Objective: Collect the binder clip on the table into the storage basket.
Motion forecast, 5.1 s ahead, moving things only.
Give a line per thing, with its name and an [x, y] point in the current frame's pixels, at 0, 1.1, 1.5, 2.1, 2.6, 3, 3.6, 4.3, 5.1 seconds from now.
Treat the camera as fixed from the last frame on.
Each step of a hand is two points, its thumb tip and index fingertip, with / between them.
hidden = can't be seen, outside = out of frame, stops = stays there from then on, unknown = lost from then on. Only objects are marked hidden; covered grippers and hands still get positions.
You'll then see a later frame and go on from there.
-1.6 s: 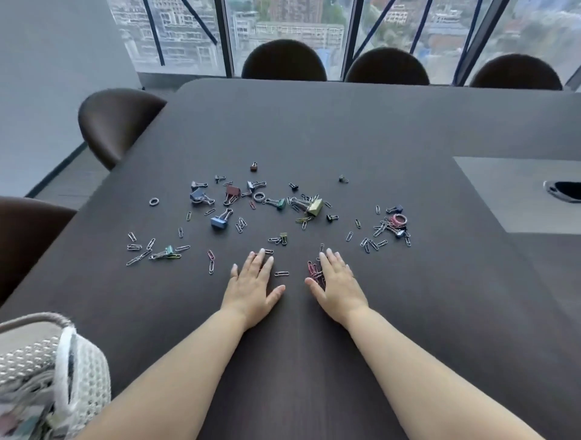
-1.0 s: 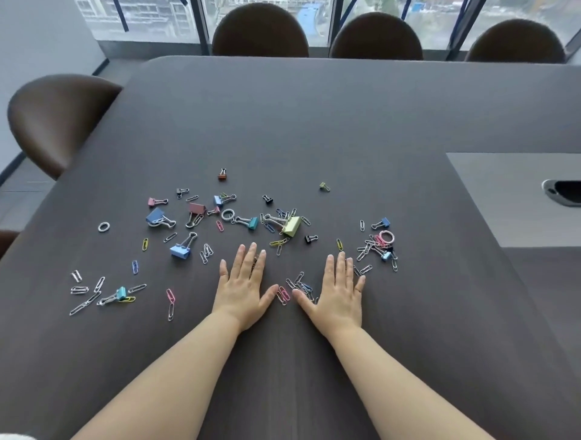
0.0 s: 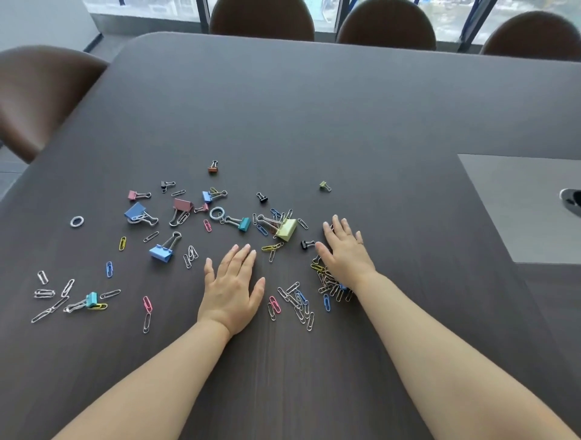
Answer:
large yellow-green binder clip: [286, 230] [286, 230] [272, 274] [270, 278] stops
light blue binder clip: [162, 253] [162, 253] [162, 253] [162, 253] [179, 277] [208, 343] stops
large blue binder clip: [136, 212] [136, 212] [136, 212] [136, 212] [136, 212] [136, 212] [136, 212] [165, 328] [168, 328]
large pink binder clip: [182, 205] [182, 205] [182, 205] [182, 205] [195, 232] [212, 298] stops
small blue binder clip: [207, 196] [207, 196] [207, 196] [207, 196] [229, 247] [248, 291] [256, 303] stops
small orange binder clip: [212, 169] [212, 169] [212, 169] [221, 209] [229, 248] [237, 283] [236, 289] stops
small black binder clip: [306, 245] [290, 273] [284, 284] hidden hidden hidden hidden hidden hidden
pale blue ring: [76, 221] [76, 221] [76, 221] [76, 221] [76, 221] [76, 221] [105, 257] [150, 312] hidden
pale blue ring: [217, 213] [217, 213] [217, 213] [217, 213] [240, 250] [256, 308] [262, 315] [255, 321] [246, 324]
bunch of colored paper clips: [295, 304] [295, 304] [293, 301] [300, 307] [300, 307] [276, 306] [250, 318] [231, 317] [234, 316]
left hand: [261, 278]/[252, 246] [254, 273]/[246, 244] [253, 274]/[253, 244] [154, 198]/[139, 176] [186, 230]/[193, 212] [186, 292]/[200, 275] [119, 220]/[91, 207] [149, 317]/[144, 281] [160, 308]/[161, 266]
right hand: [317, 242]/[324, 220] [310, 247]/[297, 245] [283, 282]/[299, 245] [197, 184]/[203, 160] [207, 230]/[198, 209] [235, 274]/[221, 265] [231, 212]/[245, 186] [227, 296]/[235, 265] [238, 257]/[246, 227]

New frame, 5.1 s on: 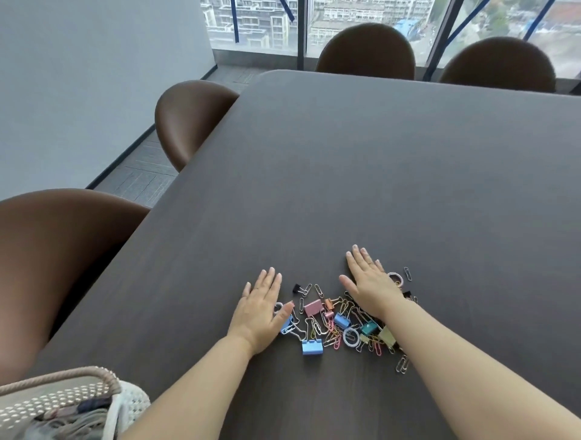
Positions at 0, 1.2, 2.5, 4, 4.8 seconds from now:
large yellow-green binder clip: [388, 337] [390, 377] outside outside outside
light blue binder clip: [312, 347] [312, 347] [322, 427] outside outside
large blue binder clip: [286, 323] hidden hidden outside outside
teal binder clip: [369, 327] [367, 353] [363, 436] outside outside
small blue binder clip: [341, 321] [337, 356] [349, 429] stops
pale blue ring: [351, 337] [356, 365] [353, 426] stops
bunch of colored paper clips: [340, 327] [352, 349] [351, 422] outside outside
left hand: [289, 304]/[276, 268] [338, 333]/[344, 313] outside/[327, 418] outside/[24, 429] outside
right hand: [341, 274]/[348, 248] [376, 336]/[367, 306] outside/[379, 424] outside outside

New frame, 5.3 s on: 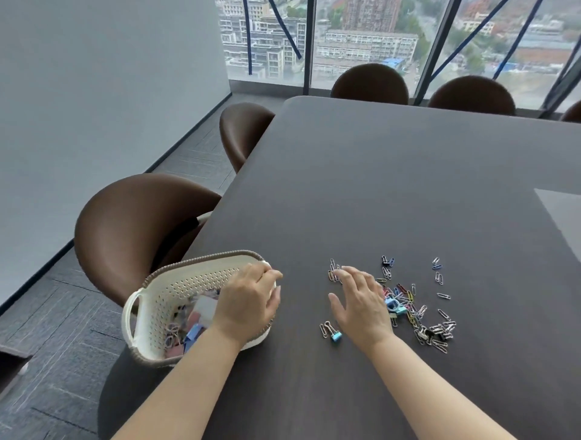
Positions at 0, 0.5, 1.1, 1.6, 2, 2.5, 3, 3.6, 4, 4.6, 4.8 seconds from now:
teal binder clip: [400, 310] [400, 310] [399, 300] [394, 286] [392, 303] [396, 308] hidden hidden hidden hidden hidden
small blue binder clip: [388, 303] [388, 303] [388, 303] [390, 294] [382, 304] [376, 314] [373, 305] [236, 280] [222, 321] stops
pale blue ring: [389, 308] [389, 308] [389, 308] [398, 292] hidden hidden hidden hidden hidden hidden hidden
bunch of colored paper clips: [409, 308] [409, 308] [392, 292] [386, 285] [384, 297] [385, 304] [388, 298] [414, 313] stops
left hand: [277, 287]/[278, 281] [362, 342]/[343, 300] [387, 300]/[356, 255] [387, 313]/[380, 275] [383, 314]/[374, 291] [383, 314]/[368, 307] [382, 309]/[366, 302] [243, 284]/[225, 283] [204, 293]/[202, 302] [188, 299]/[188, 305] [189, 302]/[189, 310]
right hand: [331, 297]/[334, 279] [416, 347]/[438, 319] [401, 300]/[436, 268] [396, 295]/[389, 266] [393, 301]/[400, 291] [394, 300]/[403, 296] [407, 301]/[421, 312] [312, 262]/[325, 273] [247, 267]/[264, 273] [218, 275]/[234, 287] [218, 290]/[230, 284]

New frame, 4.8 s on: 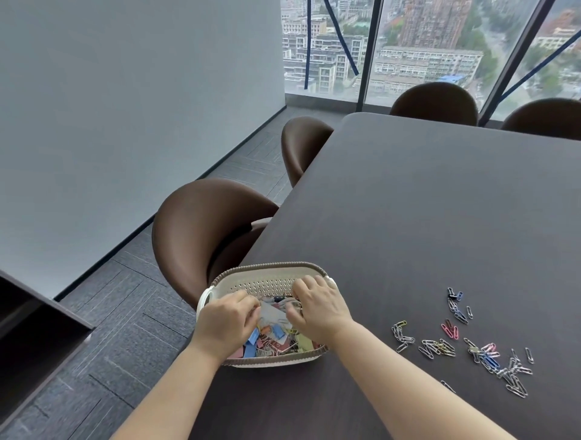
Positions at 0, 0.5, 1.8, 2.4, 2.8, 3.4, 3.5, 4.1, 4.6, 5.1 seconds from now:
small black binder clip: [457, 294] [457, 294] [457, 294] [463, 311] [468, 324] stops
bunch of colored paper clips: [486, 357] [486, 357] [458, 325] [455, 337] [454, 337] [456, 336] [459, 333] [465, 346] stops
left hand: [258, 307]/[255, 314] [347, 319]/[346, 315] [468, 328]/[452, 285] [448, 353]/[442, 312] [454, 333]/[448, 321] [456, 333]/[435, 337] [454, 330]/[435, 336] [307, 297]/[294, 300] [272, 310]/[261, 312] [246, 297]/[250, 299]
right hand: [288, 300]/[295, 295] [392, 322]/[389, 308] [470, 326]/[478, 294] [473, 339]/[466, 319] [466, 332]/[471, 323] [477, 335]/[491, 352] [482, 331]/[497, 350] [355, 279]/[372, 291] [305, 284]/[317, 295] [283, 284]/[291, 289]

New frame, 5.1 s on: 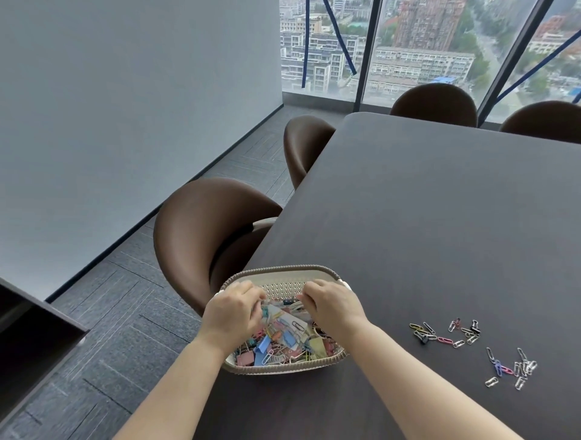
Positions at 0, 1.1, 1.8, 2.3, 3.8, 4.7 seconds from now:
bunch of colored paper clips: [472, 349] [472, 349] [468, 344] [469, 350] [477, 350] [485, 360]
left hand: [260, 302]/[262, 304] [455, 356]/[431, 317] [464, 334]/[457, 335] [454, 349]/[453, 341] [454, 346]/[435, 350] [285, 318]/[288, 311]
right hand: [297, 289]/[305, 293] [504, 377]/[538, 356] [487, 346]/[472, 342] [475, 359]/[472, 326] [493, 351]/[505, 372] [325, 276]/[330, 285]

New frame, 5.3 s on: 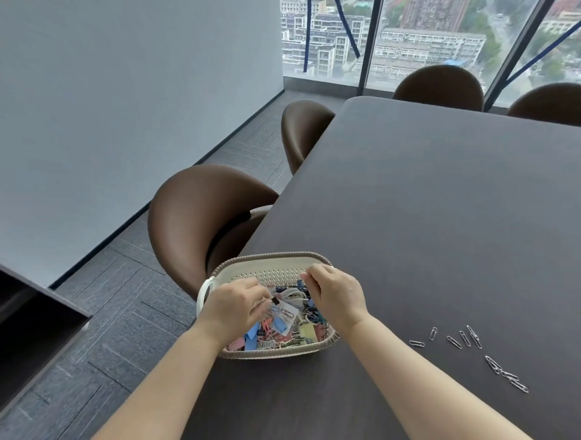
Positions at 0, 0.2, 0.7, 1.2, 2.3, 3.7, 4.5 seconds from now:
bunch of colored paper clips: [472, 345] [472, 345] [472, 345] [464, 343] [464, 354] [473, 362] [473, 362]
left hand: [270, 301]/[267, 306] [313, 297]/[313, 296] [438, 356]/[422, 321] [443, 357]/[435, 339] [454, 355]/[439, 353] [471, 353]/[431, 358] [463, 344]/[455, 347]
right hand: [305, 270]/[312, 284] [361, 279]/[357, 274] [506, 372]/[519, 350] [475, 350]/[472, 325] [470, 351]/[476, 360] [506, 348]/[518, 373] [501, 393]/[497, 384]

